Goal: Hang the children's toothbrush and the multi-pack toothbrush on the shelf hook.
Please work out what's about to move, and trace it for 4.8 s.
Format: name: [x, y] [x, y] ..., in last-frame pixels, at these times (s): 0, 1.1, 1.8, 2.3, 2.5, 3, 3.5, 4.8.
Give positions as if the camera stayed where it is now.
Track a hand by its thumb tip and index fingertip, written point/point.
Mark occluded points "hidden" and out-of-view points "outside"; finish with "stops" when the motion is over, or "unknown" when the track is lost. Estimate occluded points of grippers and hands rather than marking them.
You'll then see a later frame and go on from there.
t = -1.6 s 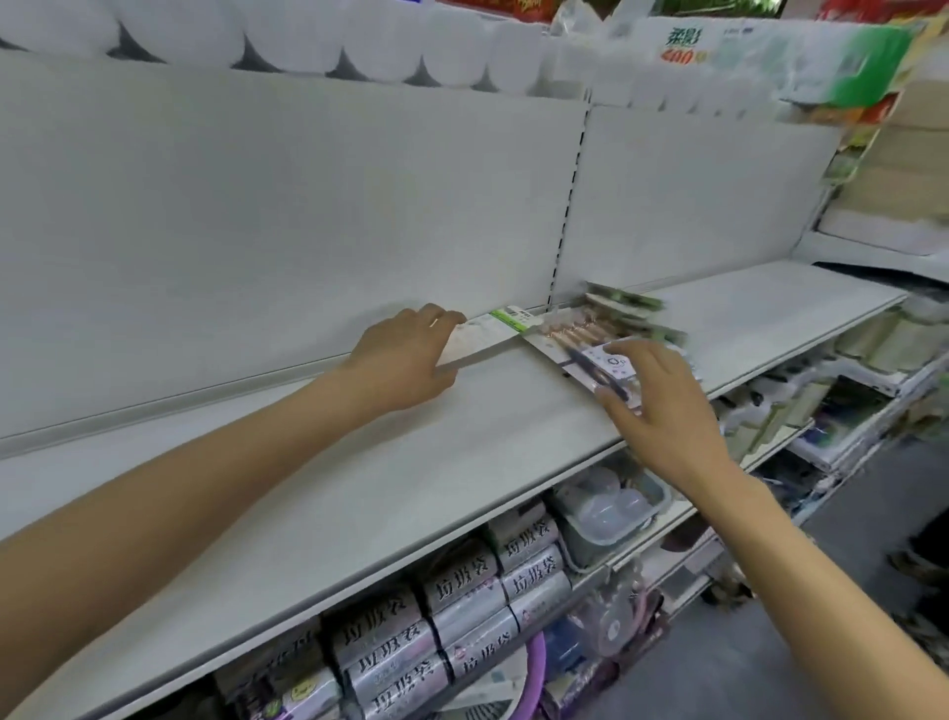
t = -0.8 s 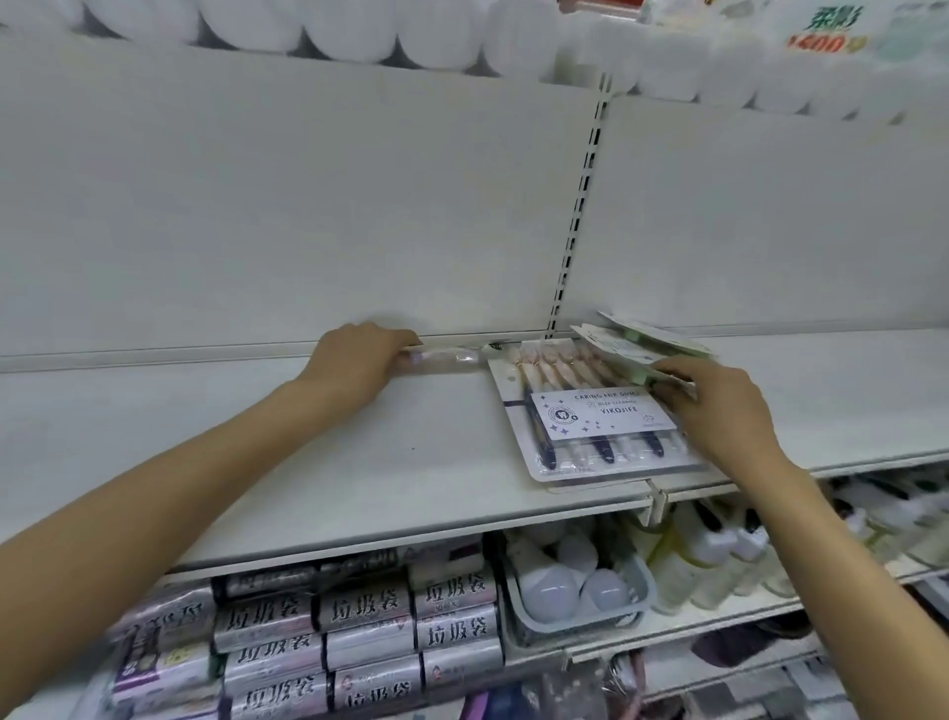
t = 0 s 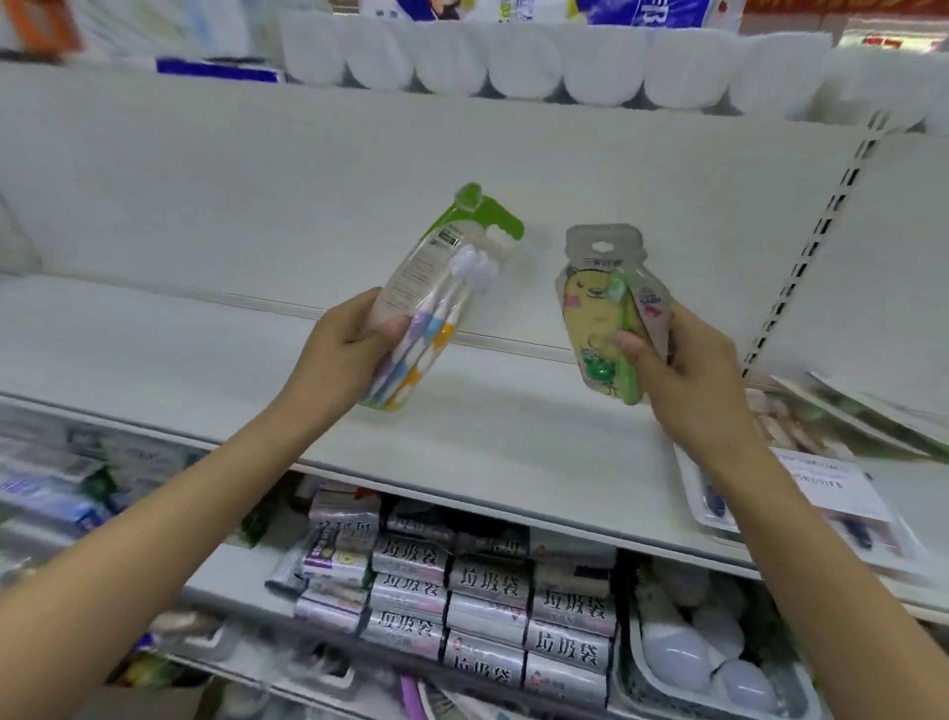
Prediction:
green All-fix three-toothbrush pack: [440, 297] outside outside outside outside outside outside outside
green children's toothbrush in bear pack: [612, 315] outside outside outside outside outside outside outside
left hand: [413, 316]/[424, 311] outside outside outside outside outside outside outside
right hand: [623, 331]/[619, 305] outside outside outside outside outside outside outside

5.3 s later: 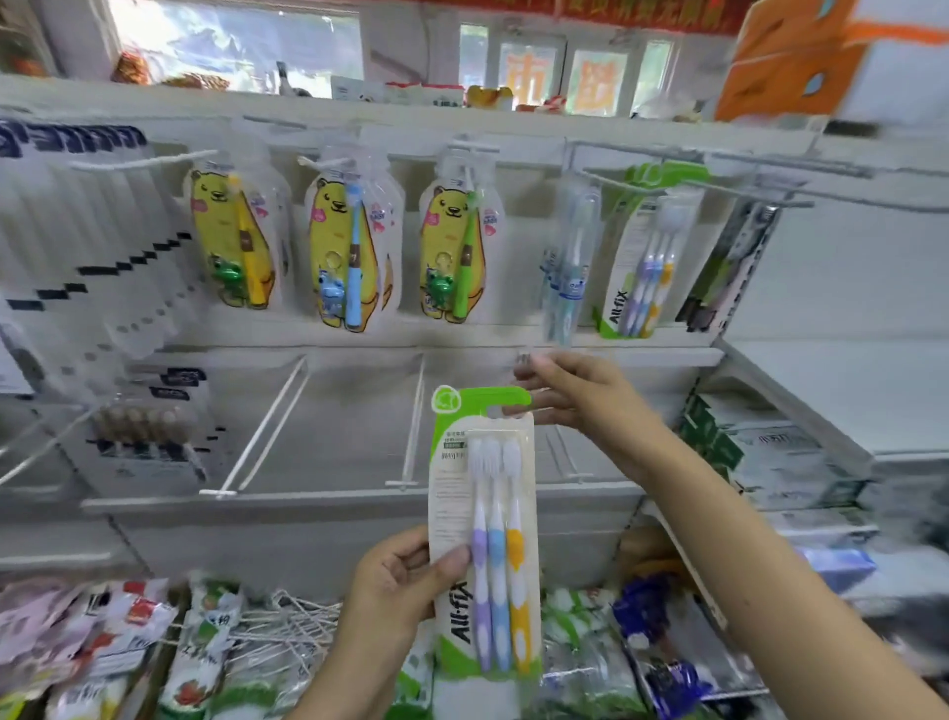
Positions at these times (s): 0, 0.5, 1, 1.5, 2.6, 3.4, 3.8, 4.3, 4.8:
green All-fix three-toothbrush pack: [483, 531] [642, 454] [757, 340] [763, 299] [657, 258] stops
left hand: [487, 558]/[477, 524] [623, 479]/[628, 459] [707, 431]/[712, 403] [718, 395]/[723, 355] [624, 318]/[632, 312] [637, 363]/[624, 330] [728, 420]/[729, 367] [916, 464]/[918, 408] [866, 430]/[841, 380]
right hand: [532, 358]/[516, 378] [671, 409]/[649, 405] [781, 337]/[780, 310] [780, 290]/[778, 263] [674, 243]/[668, 254] [703, 322]/[711, 299] [809, 421]/[810, 380] outside outside

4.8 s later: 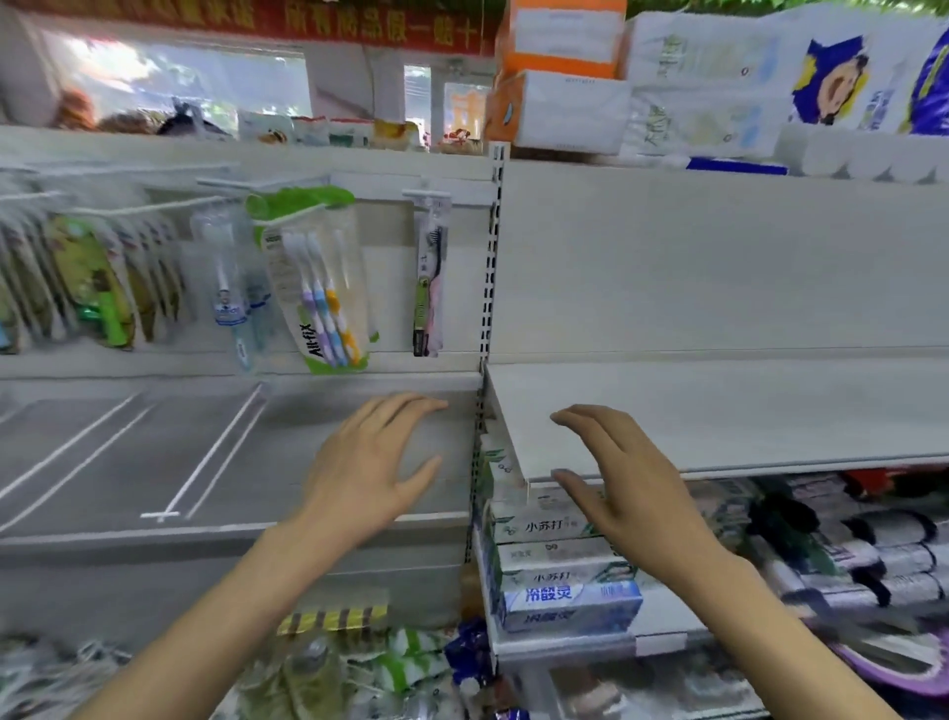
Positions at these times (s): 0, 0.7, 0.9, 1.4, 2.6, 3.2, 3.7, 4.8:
left hand: [438, 457]/[441, 405] [289, 390]/[279, 347] [319, 379]/[302, 347] [314, 345]/[275, 288] [352, 405]/[363, 365] [663, 511]/[675, 456] outside outside
right hand: [557, 470]/[557, 419] [335, 341]/[350, 304] [320, 312]/[355, 276] [317, 302]/[345, 297] [407, 388]/[417, 359] [772, 550]/[785, 491] outside outside

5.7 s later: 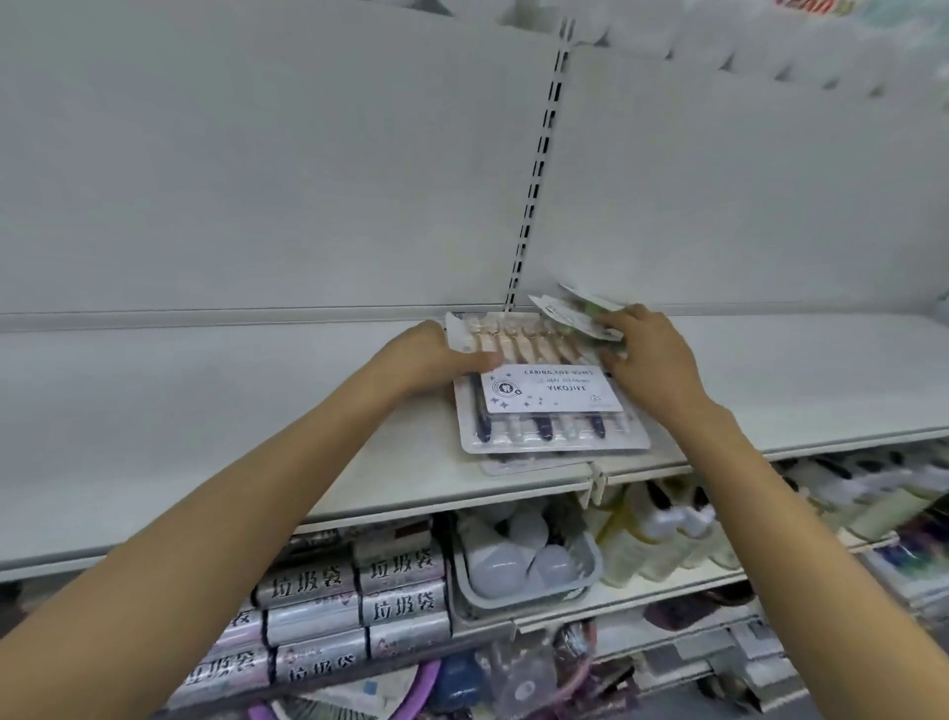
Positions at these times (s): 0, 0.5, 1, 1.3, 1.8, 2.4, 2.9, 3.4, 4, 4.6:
green children's toothbrush in bear pack: [578, 318] [564, 295] [428, 269] [217, 299] outside hidden hidden hidden hidden hidden
white YIKOJIFE six-toothbrush pack: [543, 382] [493, 360] [246, 325] outside hidden hidden hidden hidden hidden hidden
left hand: [504, 356]/[474, 356] [444, 337]/[423, 312] [169, 348]/[133, 298] outside unknown
right hand: [607, 353]/[597, 320] [594, 299]/[595, 310] [454, 275]/[464, 289] [237, 295]/[245, 313] outside unknown

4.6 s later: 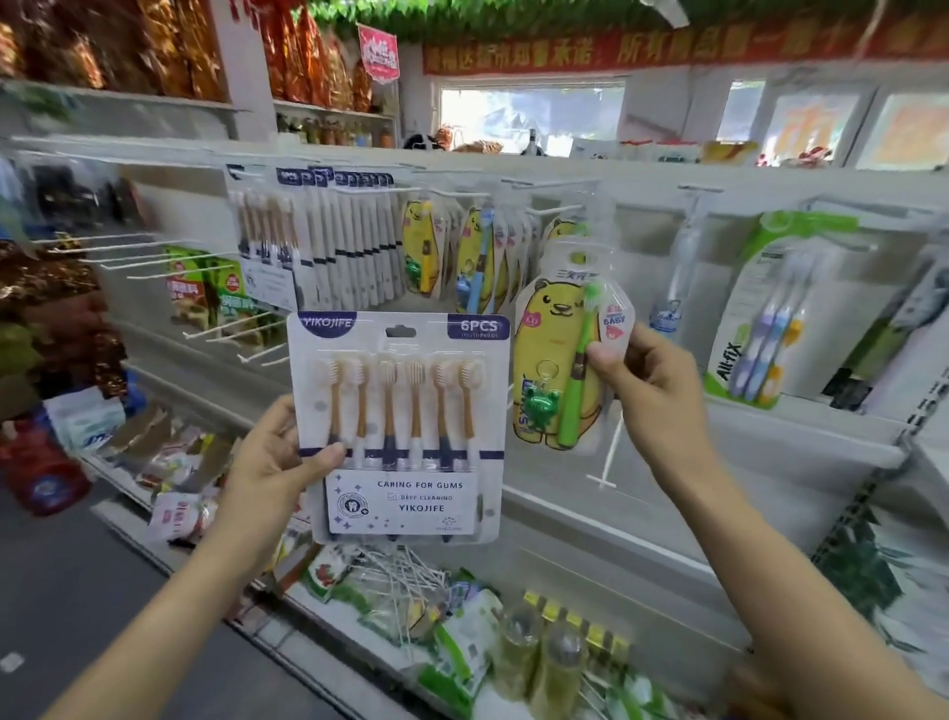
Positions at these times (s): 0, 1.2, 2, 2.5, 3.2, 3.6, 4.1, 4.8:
green children's toothbrush in bear pack: [569, 353] [522, 284] [560, 264] stops
white YIKOJIFE six-toothbrush pack: [399, 426] [417, 397] [392, 383] [377, 416] [278, 468] [265, 448] [286, 434] [323, 412]
left hand: [342, 451]/[336, 404] [335, 382]/[346, 348] [314, 364]/[321, 338] [281, 391]/[294, 360] [204, 470]/[217, 444] [203, 457]/[205, 426] [226, 440]/[235, 415] [265, 416]/[272, 395]
right hand: [591, 346]/[578, 331] [547, 283]/[532, 267] [566, 293]/[571, 299] [418, 341]/[429, 335] [281, 435]/[280, 418] [267, 414]/[269, 401] [277, 401]/[280, 388] [314, 386]/[317, 378]

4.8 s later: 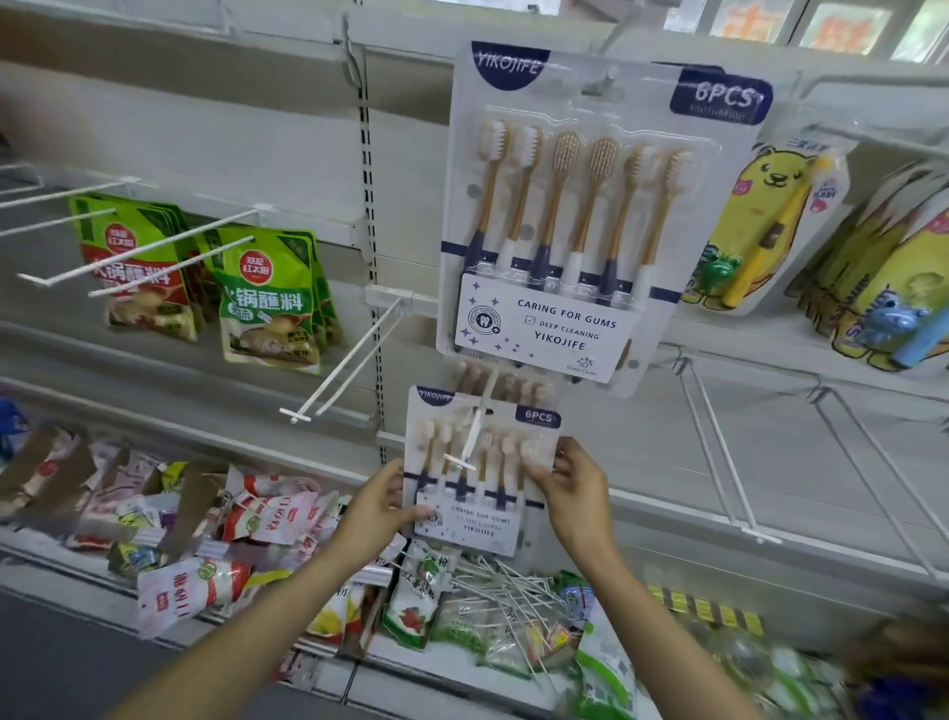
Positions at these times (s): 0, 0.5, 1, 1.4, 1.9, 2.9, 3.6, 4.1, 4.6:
white YIKOJIFE six-toothbrush pack: [479, 472] [485, 425] [491, 413] [491, 413] [491, 413] hidden hidden hidden hidden
left hand: [435, 515]/[425, 474] [446, 445]/[444, 421] [454, 489]/[457, 479] [613, 570]/[629, 547] outside outside outside outside outside
right hand: [528, 463]/[532, 449] [532, 409]/[540, 421] [596, 483]/[594, 468] [714, 590]/[717, 550] outside outside outside outside outside

